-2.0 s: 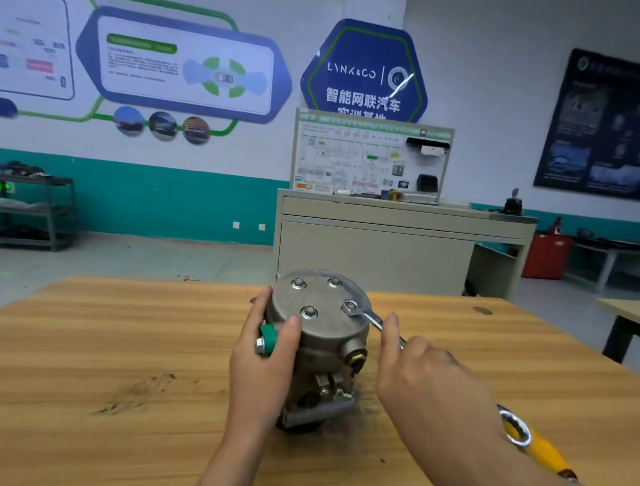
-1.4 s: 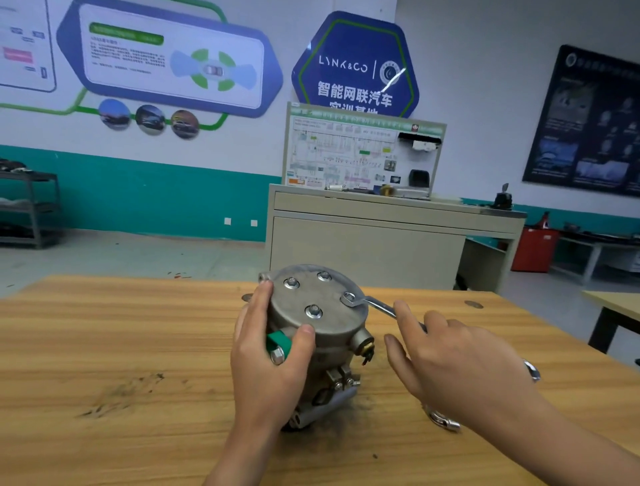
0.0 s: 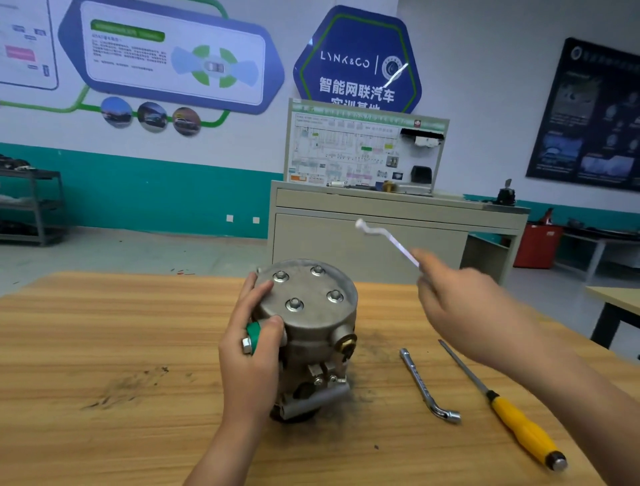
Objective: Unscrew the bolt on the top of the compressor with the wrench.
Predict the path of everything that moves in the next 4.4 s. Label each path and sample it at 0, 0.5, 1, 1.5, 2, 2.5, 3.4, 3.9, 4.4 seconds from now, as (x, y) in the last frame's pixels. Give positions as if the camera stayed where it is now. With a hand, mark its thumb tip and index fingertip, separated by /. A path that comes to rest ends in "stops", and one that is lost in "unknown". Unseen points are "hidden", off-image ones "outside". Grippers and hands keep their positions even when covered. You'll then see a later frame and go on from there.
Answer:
silver offset ring wrench: (410, 258) (389, 304) (385, 310) (342, 260) (249, 216) (391, 345) (366, 281) (360, 264) (345, 349)
grey metal compressor: (310, 341) (310, 341) (317, 341) (316, 340) (315, 347) (298, 336) (308, 337) (314, 337) (289, 340)
short silver hex bolt: (335, 296) (335, 296) (344, 292) (350, 297) (340, 298) (318, 300) (339, 299) (345, 299) (311, 292)
left hand: (271, 320)/(274, 283) (274, 320)/(272, 280) (291, 320)/(286, 280) (285, 304)/(284, 261) (286, 302)/(290, 297) (247, 315)/(249, 270) unknown
right hand: (413, 272)/(395, 246) (415, 309)/(386, 290) (420, 331)/(390, 283) (337, 242)/(314, 216) (196, 257)/(232, 194) (452, 346)/(420, 311) unknown

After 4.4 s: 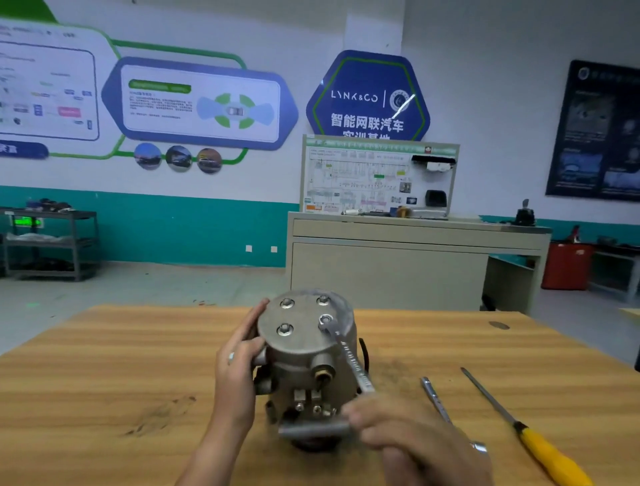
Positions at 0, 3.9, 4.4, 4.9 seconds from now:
silver offset ring wrench: (358, 373) (423, 368) (426, 358) (428, 350)
grey metal compressor: (309, 369) (329, 369) (335, 368) (324, 369)
short silver hex bolt: (326, 322) (362, 328) (354, 324) (347, 320)
left hand: (258, 340)/(269, 296) (289, 333)/(302, 294) (305, 329)/(316, 303) (276, 333)/(290, 298)
right hand: (351, 412)/(324, 425) (460, 289)/(428, 349) (268, 255)/(290, 232) (511, 358)/(484, 332)

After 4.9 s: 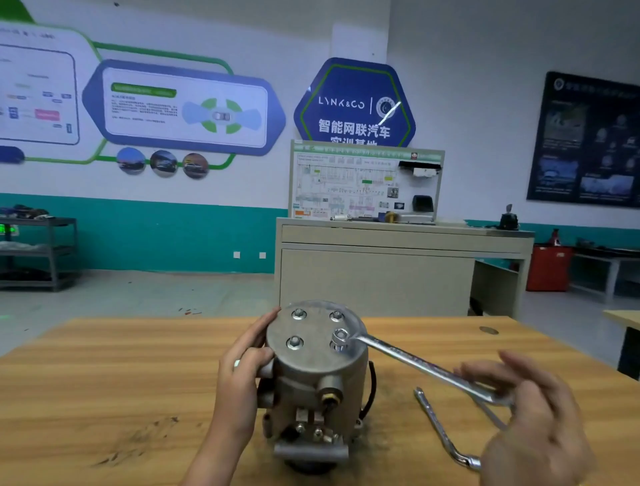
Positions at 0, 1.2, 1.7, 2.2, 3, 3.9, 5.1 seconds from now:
silver offset ring wrench: (425, 367) (352, 455) (415, 390) (395, 368) (373, 354) (389, 359) (393, 392)
grey metal compressor: (315, 386) (312, 382) (318, 396) (318, 396) (318, 396) (318, 396) (329, 393)
short silver hex bolt: (340, 338) (368, 346) (354, 347) (333, 336) (177, 381) hidden (163, 441)
left hand: (265, 349)/(278, 311) (281, 351)/(295, 313) (292, 343)/(280, 298) (337, 334)/(321, 295) (183, 376)/(186, 368) (218, 385)/(210, 358) (299, 356)/(283, 323)
right hand: (510, 374)/(482, 347) (326, 395)/(322, 401) (402, 382)/(384, 372) (395, 371)/(376, 369) (364, 362)/(349, 345) (387, 362)/(367, 357) (392, 384)/(378, 379)

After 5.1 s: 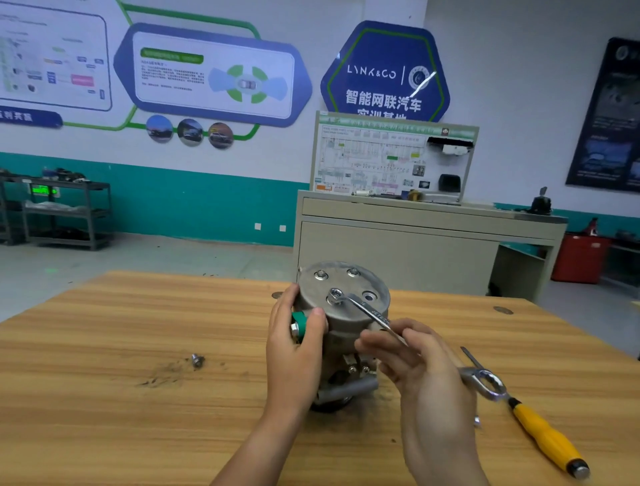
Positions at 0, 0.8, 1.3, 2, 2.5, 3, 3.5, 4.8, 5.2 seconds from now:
silver offset ring wrench: (398, 337) (404, 335) (402, 334) (383, 334) (398, 332) (396, 336) (389, 329) (407, 331) (409, 322)
grey metal compressor: (340, 337) (346, 336) (345, 337) (334, 336) (344, 337) (342, 338) (336, 339) (349, 337) (353, 340)
short silver hex bolt: (335, 297) (335, 297) (335, 297) (335, 297) (335, 297) (335, 297) (335, 297) (344, 299) (354, 297)
left hand: (315, 306)/(301, 276) (329, 308)/(325, 267) (342, 310)/(333, 281) (315, 310)/(313, 281) (326, 309)/(324, 281) (340, 318)/(326, 283) (335, 323)/(317, 280) (350, 323)/(325, 282) (365, 319)/(337, 277)
right hand: (398, 331)/(385, 324) (408, 332)/(387, 327) (402, 331)/(380, 329) (387, 333)/(365, 329) (404, 335)/(380, 328) (398, 335)/(376, 334) (389, 329)/(368, 328) (401, 330)/(424, 360) (416, 343)/(432, 358)

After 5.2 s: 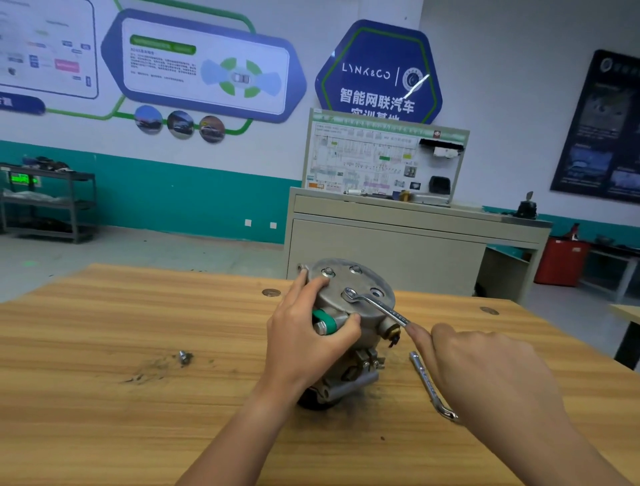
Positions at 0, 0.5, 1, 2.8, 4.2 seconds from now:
silver offset ring wrench: (403, 321) (387, 314) (375, 269) (388, 283) (385, 304)
grey metal compressor: (346, 338) (339, 334) (339, 330) (331, 329) (322, 332)
short silver hex bolt: (350, 295) (331, 294) (339, 286) (322, 286) (317, 283)
left hand: (359, 317)/(331, 275) (321, 310)/(317, 269) (329, 295)/(325, 265) (309, 300)/(306, 266) (289, 306)/(288, 272)
right hand: (410, 342)/(425, 356) (400, 299)/(440, 342) (389, 250)/(397, 232) (427, 273)/(431, 259) (416, 291)/(397, 287)

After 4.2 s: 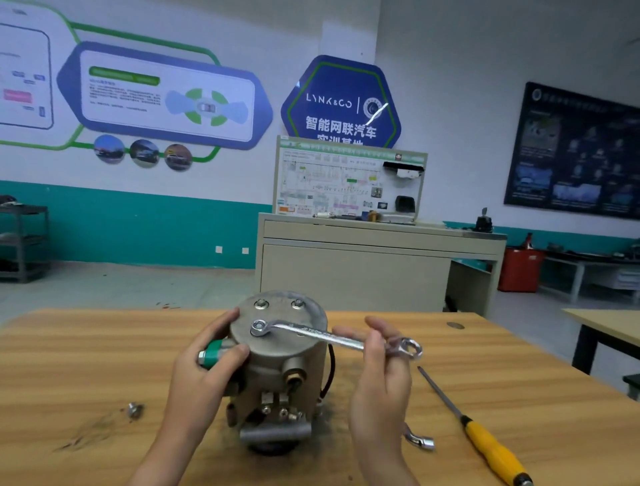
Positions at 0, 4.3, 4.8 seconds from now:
silver offset ring wrench: (335, 339) hidden (306, 290)
grey metal compressor: (278, 371) (295, 369) (298, 371)
short silver hex bolt: (259, 327) hidden (307, 322)
left hand: (244, 345)/(240, 311) (288, 340)/(282, 307) (289, 339)/(288, 303)

